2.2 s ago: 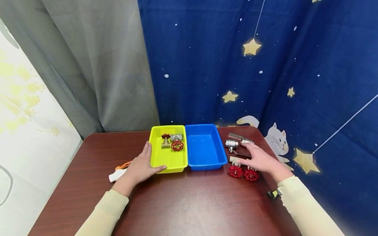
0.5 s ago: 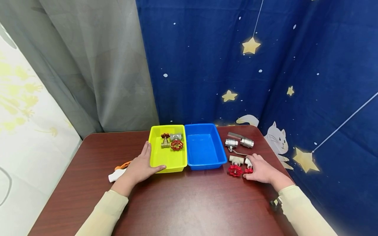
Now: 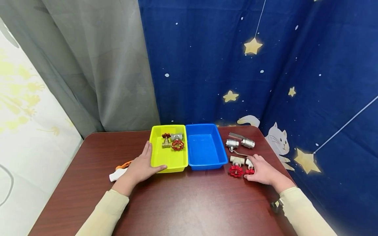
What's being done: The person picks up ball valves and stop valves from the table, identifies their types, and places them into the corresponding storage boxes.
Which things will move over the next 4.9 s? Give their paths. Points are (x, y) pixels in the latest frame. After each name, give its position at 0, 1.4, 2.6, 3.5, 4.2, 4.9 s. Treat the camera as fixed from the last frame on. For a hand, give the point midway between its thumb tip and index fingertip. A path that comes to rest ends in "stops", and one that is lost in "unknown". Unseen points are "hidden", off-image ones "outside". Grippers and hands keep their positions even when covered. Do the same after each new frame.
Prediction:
white stop valve with red handwheel: (250, 167) (239, 156) (201, 148) (178, 147) (171, 149) (172, 153)
right hand: (243, 167) (231, 156) (192, 149) (169, 148) (163, 151) (164, 155)

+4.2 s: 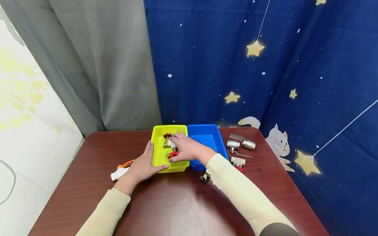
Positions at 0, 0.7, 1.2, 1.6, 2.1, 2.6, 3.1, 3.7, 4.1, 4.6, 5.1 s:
white stop valve with red handwheel: (173, 149) (174, 153) (174, 156) (175, 157) stops
right hand: (165, 150) (166, 155) (168, 160) (171, 162) (171, 162) (171, 161) (168, 159) (171, 150) (189, 147) (210, 149) (223, 152)

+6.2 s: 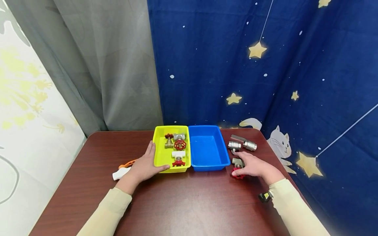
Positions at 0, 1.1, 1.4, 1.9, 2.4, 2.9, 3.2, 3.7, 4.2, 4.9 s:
beige stop valve with red handwheel: (238, 167) (237, 166) (237, 165) (237, 166) (237, 166) (238, 163) (239, 161) (237, 157) (229, 154) (215, 151)
right hand: (230, 163) (230, 167) (229, 167) (229, 167) (230, 167) (231, 164) (232, 162) (229, 157) (222, 153) (207, 151)

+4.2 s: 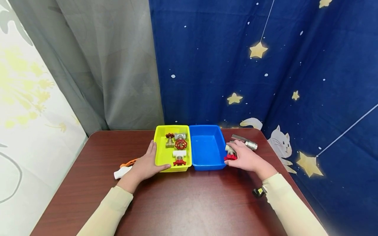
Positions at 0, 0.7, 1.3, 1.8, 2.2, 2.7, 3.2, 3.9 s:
beige stop valve with red handwheel: (230, 153) (216, 150) (202, 146) (188, 144) (179, 145) (170, 147) (165, 148) (162, 150)
right hand: (223, 153) (208, 150) (193, 147) (181, 146) (172, 146) (162, 149) (158, 150) (155, 152)

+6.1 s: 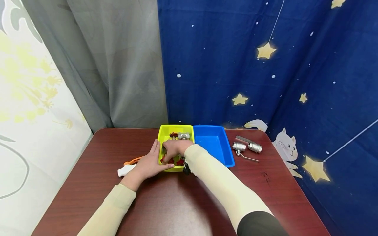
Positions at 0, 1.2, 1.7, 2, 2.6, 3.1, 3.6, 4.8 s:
right hand: (160, 158) (158, 156) (163, 149) (171, 148) (198, 144) (218, 145) (229, 144) (234, 146)

